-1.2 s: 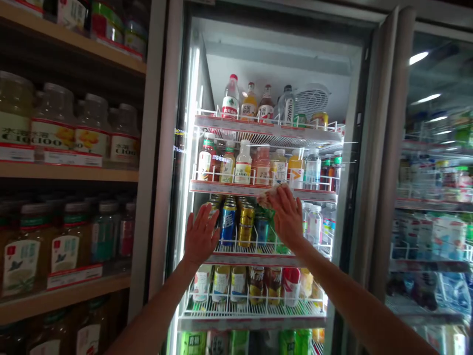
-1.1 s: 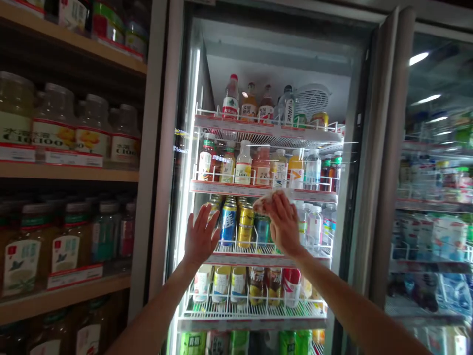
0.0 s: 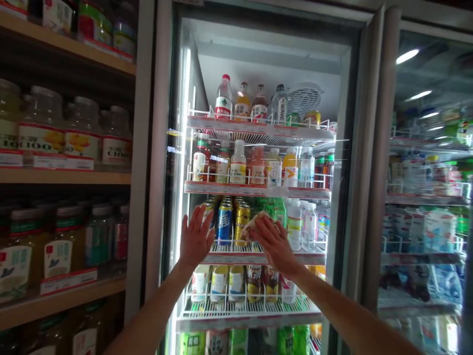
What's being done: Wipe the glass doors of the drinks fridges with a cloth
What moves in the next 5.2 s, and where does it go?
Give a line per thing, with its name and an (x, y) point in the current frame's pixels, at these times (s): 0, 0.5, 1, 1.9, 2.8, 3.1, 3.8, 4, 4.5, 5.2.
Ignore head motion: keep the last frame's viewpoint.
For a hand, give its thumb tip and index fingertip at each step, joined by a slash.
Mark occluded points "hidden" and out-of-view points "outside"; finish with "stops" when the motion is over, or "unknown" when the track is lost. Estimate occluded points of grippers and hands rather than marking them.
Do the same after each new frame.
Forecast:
beige wiping cloth: (255, 226) (260, 216) (256, 212) (293, 233) (310, 215) (255, 233) (183, 263) (177, 230) (212, 260) (267, 247)
left hand: (212, 229)/(213, 212) (211, 229)/(213, 214) (211, 235)/(212, 218) (212, 243)/(213, 227) (211, 256)/(211, 239) (208, 262)/(211, 243) (153, 310)/(161, 284) (151, 302)/(157, 277) (183, 277)/(186, 257) (238, 237)/(239, 219)
right hand: (265, 231)/(253, 220) (267, 233)/(255, 222) (263, 235)/(252, 223) (302, 240)/(293, 226) (311, 237)/(313, 221) (262, 245)/(249, 232) (191, 264)/(173, 261) (186, 254)/(170, 248) (219, 260)/(205, 256) (271, 249)/(260, 238)

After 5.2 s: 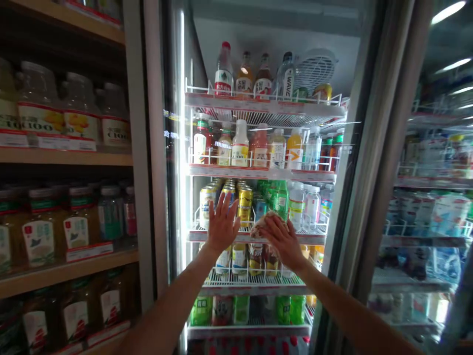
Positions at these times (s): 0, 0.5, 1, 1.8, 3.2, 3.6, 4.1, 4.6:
beige wiping cloth: (266, 226) (308, 187) (327, 201) (290, 184) (259, 174) (268, 186) (218, 178) (242, 183)
left hand: (238, 216)/(239, 200) (244, 216)/(247, 200) (245, 216)/(247, 200) (244, 185)/(241, 167) (267, 186)/(271, 167) (272, 189)/(274, 173) (226, 180)/(227, 163) (249, 191)/(253, 175)
right hand: (271, 228)/(260, 217) (305, 210)/(303, 193) (325, 213)/(329, 197) (296, 194)/(294, 179) (266, 188)/(270, 166) unknown

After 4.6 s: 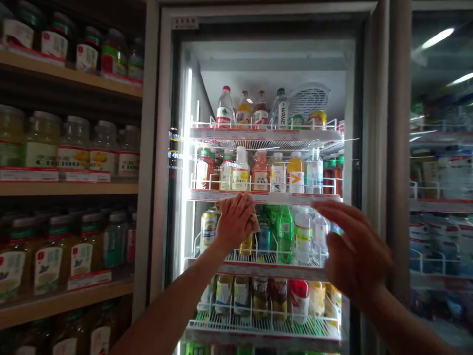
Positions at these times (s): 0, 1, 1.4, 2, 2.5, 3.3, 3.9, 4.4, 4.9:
beige wiping cloth: (239, 210) (218, 170) (231, 187) (234, 210) (234, 221) (234, 229) (216, 203) (216, 189) (238, 188)
left hand: (247, 218)/(251, 202) (235, 177)/(234, 161) (245, 195)/(247, 178) (242, 215)/(242, 197) (237, 227)/(242, 210) (245, 240)/(245, 219) (236, 212)/(234, 195) (234, 195)/(230, 176) (253, 197)/(254, 180)
right hand: (332, 237)/(322, 211) (301, 199)/(306, 182) (300, 199)/(306, 183) (302, 200)/(307, 184) (302, 200)/(308, 184) (303, 200)/(308, 184) (304, 206)/(308, 189) stops

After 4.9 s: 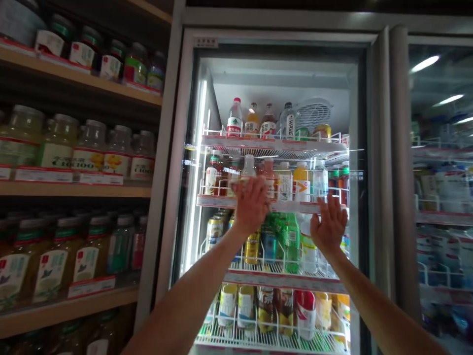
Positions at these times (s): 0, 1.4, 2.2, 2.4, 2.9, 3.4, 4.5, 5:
beige wiping cloth: (251, 194) (224, 176) (227, 179) (233, 186) (243, 207) (199, 202) (198, 231) (233, 188)
left hand: (265, 204)/(267, 187) (238, 182)/(240, 167) (243, 187)/(246, 172) (244, 196)/(247, 180) (251, 216)/(257, 200) (222, 211)/(221, 195) (219, 244)/(221, 228) (251, 201)/(254, 185)

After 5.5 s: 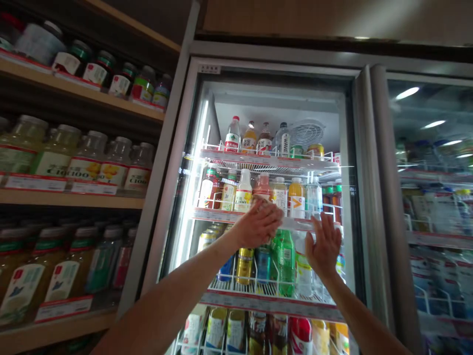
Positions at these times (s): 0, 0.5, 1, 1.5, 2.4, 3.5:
beige wiping cloth: (265, 212) (268, 199) (250, 181) (257, 200) hidden (341, 199)
left hand: (267, 227)/(277, 215) (276, 218)/(286, 207) (265, 197)/(268, 180) (265, 215)/(273, 194) (224, 212)/(218, 190) (223, 213)/(218, 191)

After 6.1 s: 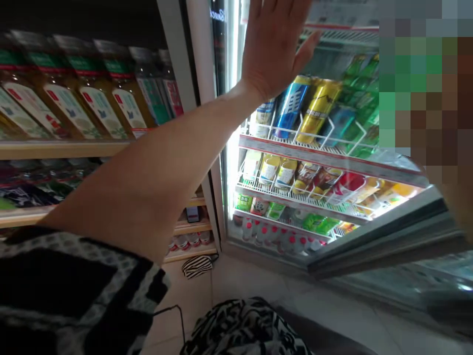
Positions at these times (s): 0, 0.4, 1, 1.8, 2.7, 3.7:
beige wiping cloth: hidden (427, 100) outside (462, 118) (309, 147) (283, 123)
left hand: (309, 34)/outside (316, 63)/(316, 4) (301, 104)/(318, 54) (298, 109)/(312, 63) (272, 133)/(285, 105) (232, 150)/(234, 123)

